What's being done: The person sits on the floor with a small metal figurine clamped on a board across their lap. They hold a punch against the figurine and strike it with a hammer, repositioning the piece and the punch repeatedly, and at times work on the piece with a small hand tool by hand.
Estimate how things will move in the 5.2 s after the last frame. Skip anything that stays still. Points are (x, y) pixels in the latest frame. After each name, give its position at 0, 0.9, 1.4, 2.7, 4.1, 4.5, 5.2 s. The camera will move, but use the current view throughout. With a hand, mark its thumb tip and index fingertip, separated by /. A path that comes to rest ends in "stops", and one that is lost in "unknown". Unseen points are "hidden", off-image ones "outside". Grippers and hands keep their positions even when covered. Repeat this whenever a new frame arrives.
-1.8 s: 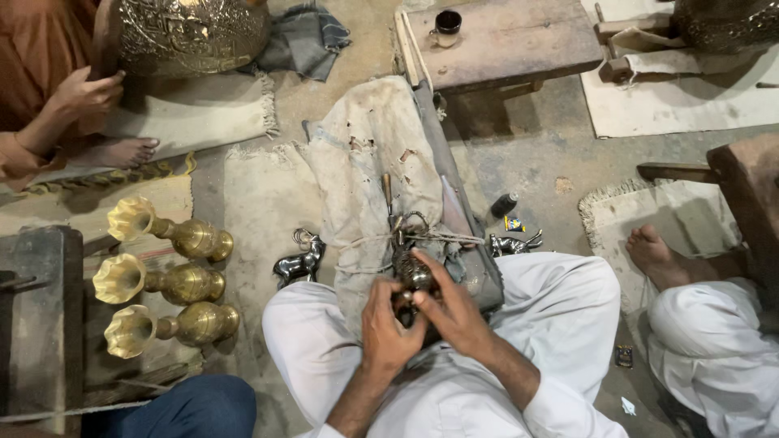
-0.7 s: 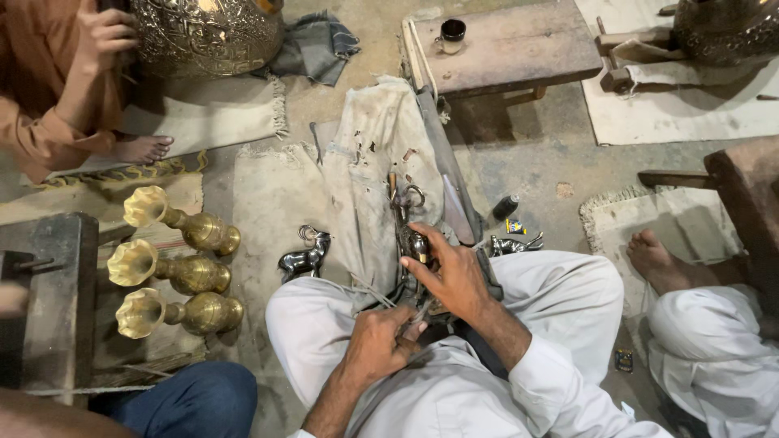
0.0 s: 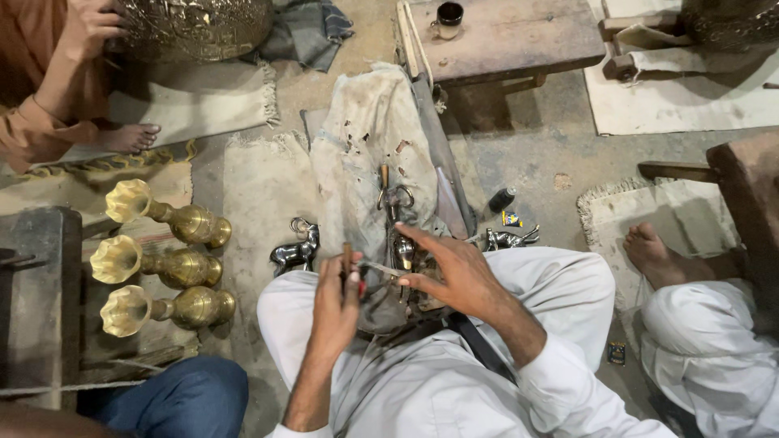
small brown-handled punch: (347, 265) (388, 211) (425, 216) (416, 218) (407, 221) (403, 220) (397, 223)
dark wooden hammering stick: (481, 346) (524, 339) (554, 238) (538, 168) (523, 157) (509, 127) (499, 128)
clamping rope: (392, 271) (428, 267) stops
left hand: (354, 272)/(357, 257) (408, 243)/(402, 221) (428, 241)/(418, 214) (421, 243)/(407, 221) (415, 246)/(400, 222) (412, 245)/(397, 220) (400, 247)/(394, 227)
right hand: (404, 283)/(405, 224) (499, 326)/(494, 311) (542, 253)/(537, 244) (533, 181)/(521, 159) (519, 169)/(503, 142) (509, 161)/(503, 127) (516, 156)/(495, 128)

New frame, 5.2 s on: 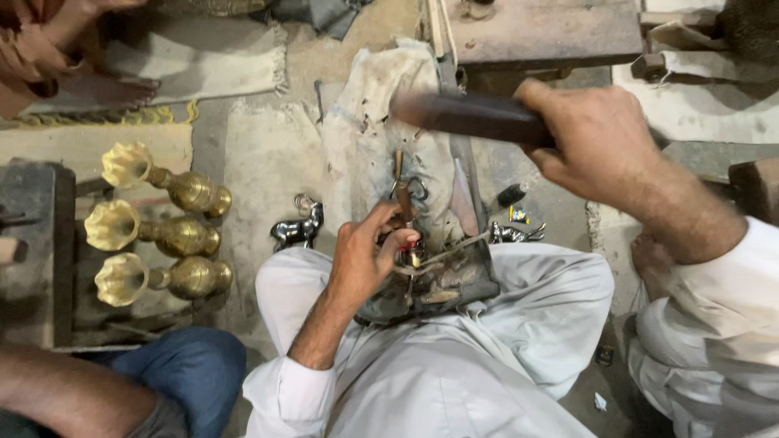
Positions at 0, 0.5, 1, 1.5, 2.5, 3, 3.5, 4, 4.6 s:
small brown-handled punch: (405, 209) (384, 205) (414, 207) (415, 206) (423, 207) (426, 208) (430, 212) (407, 217) (424, 224)
dark wooden hammering stick: (529, 124) (538, 145) (543, 147) (535, 143) (576, 154) (593, 145) (603, 161) stops
left hand: (407, 235)/(402, 213) (406, 223)/(392, 208) (421, 230)/(406, 207) (421, 231)/(409, 202) (426, 229)/(417, 203) (431, 228)/(415, 209) (430, 234)/(419, 220) (418, 239)/(404, 223) (415, 244)/(420, 219)
right hand: (538, 153)/(521, 122) (530, 169)/(518, 135) (528, 165)/(518, 133) (536, 159)/(523, 120) (556, 169)/(539, 134) (548, 166)/(545, 131) (555, 181)/(547, 149) (536, 167)/(537, 139) (558, 173)/(544, 149)

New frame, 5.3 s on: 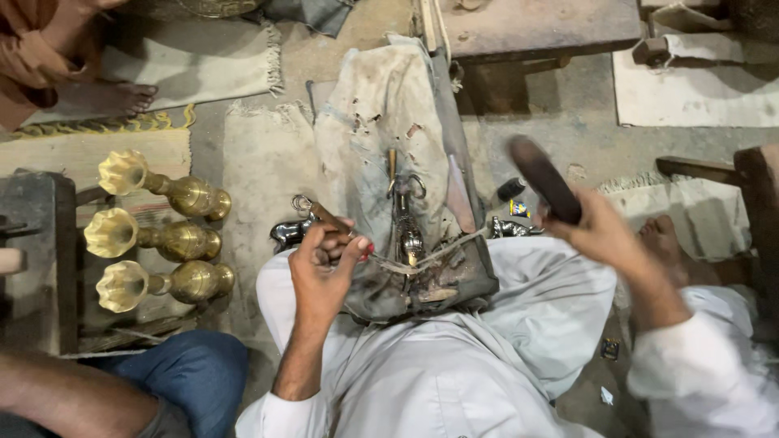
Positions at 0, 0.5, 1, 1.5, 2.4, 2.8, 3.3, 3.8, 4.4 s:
engraved metal deer figurine: (410, 241) (410, 241) (411, 234) (421, 240) (449, 239) (486, 252) (418, 226) (405, 250) (408, 262)
small brown-handled punch: (332, 221) (341, 221) hidden hidden (405, 259) (389, 268) (409, 324) (407, 309) (407, 301)
dark wooden hammering stick: (554, 191) (485, 354) stops
clamping rope: (426, 260) (426, 260) (378, 254) (401, 266) (422, 272) (419, 282) (418, 299) stops
left hand: (362, 241)/(350, 225) (364, 241)/(354, 224) (337, 233)/(337, 216) (327, 178)/(322, 161) (414, 277)/(400, 247) (382, 287)/(383, 265) (414, 317)/(407, 304) (403, 306)/(405, 289) (418, 307)/(400, 293)
right hand: (540, 224)/(544, 207) (513, 297)/(516, 282) (391, 247)/(404, 213) (431, 266)/(439, 233) (461, 260)/(453, 228) (478, 276)/(480, 236) (424, 240)/(426, 191) (413, 252)/(388, 240) (422, 252)/(380, 237)

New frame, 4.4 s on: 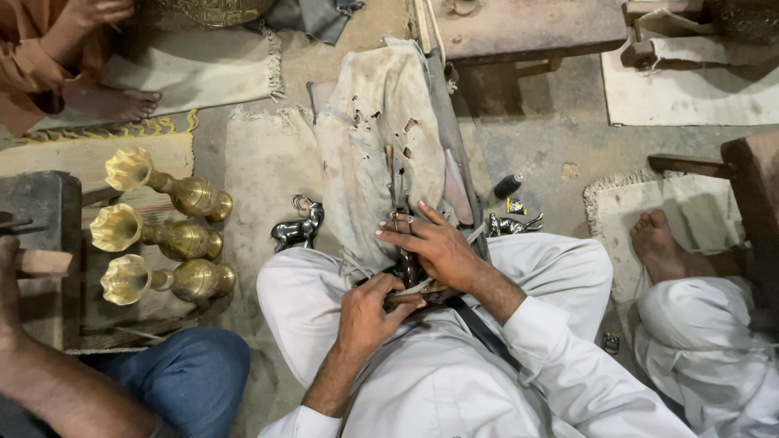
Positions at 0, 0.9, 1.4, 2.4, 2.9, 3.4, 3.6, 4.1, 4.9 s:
small brown-handled punch: (407, 298) hidden hidden hidden hidden (317, 241) (332, 244) (305, 276) (327, 271)
clamping rope: (417, 288) (391, 244) (393, 245) (395, 244) (415, 247) stops
left hand: (418, 304)/(400, 290) (340, 238)/(348, 217) (350, 217)/(337, 188) (336, 168)/(360, 161) (317, 228)/(314, 229) (342, 259)/(333, 240) (352, 262)/(344, 243) (327, 289)/(320, 273) (348, 286)/(342, 270)
right hand: (421, 249)/(379, 234) (398, 280)/(401, 234) (402, 276)/(414, 224) (410, 274)/(422, 220) (435, 261)/(437, 225) (474, 291)/(475, 272) (470, 257)/(476, 230) (472, 252)/(476, 234) (470, 248)/(472, 235)

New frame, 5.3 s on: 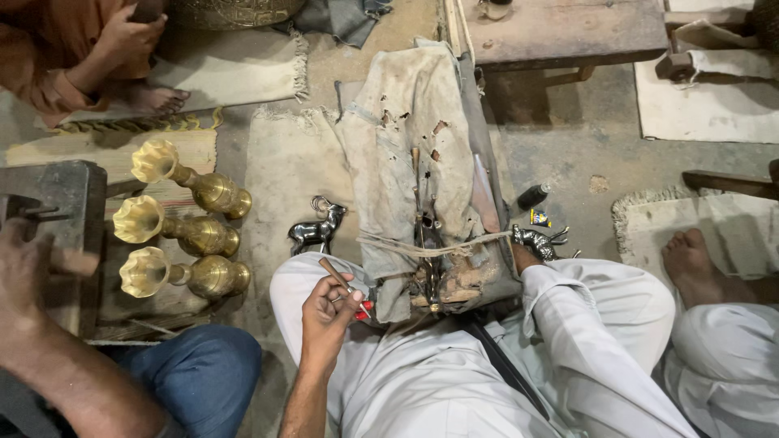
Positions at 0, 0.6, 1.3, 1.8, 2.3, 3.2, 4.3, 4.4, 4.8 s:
small brown-handled punch: (338, 277) (343, 276) (346, 260) (408, 223) (415, 225) (427, 236) (430, 239) (428, 237) (422, 249)
dark wooden hammering stick: (505, 367) (505, 367) (505, 367) (558, 363) (563, 230) (585, 187) (573, 197) (582, 200) (572, 168)
left hand: (359, 293)/(353, 278) (364, 293)/(358, 277) (366, 278)/(361, 260) (424, 248)/(418, 227) (424, 246)/(419, 228) (418, 258)/(427, 234) (422, 259)/(431, 238) (424, 255)/(424, 236) (433, 262)/(421, 249)
right hand: (491, 254)/(491, 243) (487, 252)/(487, 244) (506, 293)/(507, 275) (511, 329)/(506, 327) (530, 248)/(537, 223) (551, 199)/(537, 168) (551, 200)/(542, 171) (552, 199)/(540, 177) (535, 188)/(535, 153)

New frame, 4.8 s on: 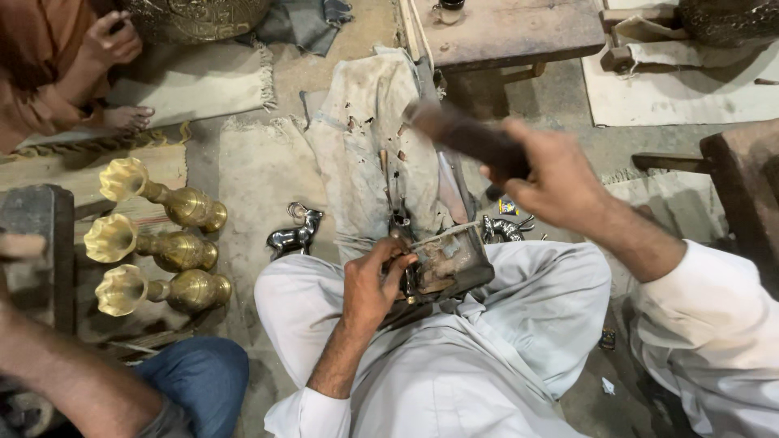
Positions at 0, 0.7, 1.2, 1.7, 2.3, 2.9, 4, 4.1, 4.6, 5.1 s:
small brown-handled punch: (399, 246) (387, 235) (399, 241) (406, 238) (400, 244) (398, 244) hidden hidden hidden hidden
dark wooden hammering stick: (505, 155) (487, 205) (511, 183) (514, 177) (520, 186) (517, 181) (530, 210) (508, 226) (507, 234) (526, 224)
left hand: (411, 257)/(398, 245) (403, 256)/(395, 233) (403, 258)/(400, 235) (398, 261)/(405, 237) (405, 258)/(399, 238) (407, 260)/(398, 246) (397, 282)/(407, 269) (399, 279)/(401, 265) (396, 286)/(405, 266) (392, 282)/(399, 264)
right hand: (497, 179)/(494, 146) (478, 231)/(480, 207) (494, 193)/(480, 171) (512, 195)/(495, 171) (507, 195)/(490, 177) (513, 194)/(499, 175) (503, 212)/(492, 205) (510, 226)/(490, 210) (509, 231)/(490, 217) (517, 230)/(501, 214)

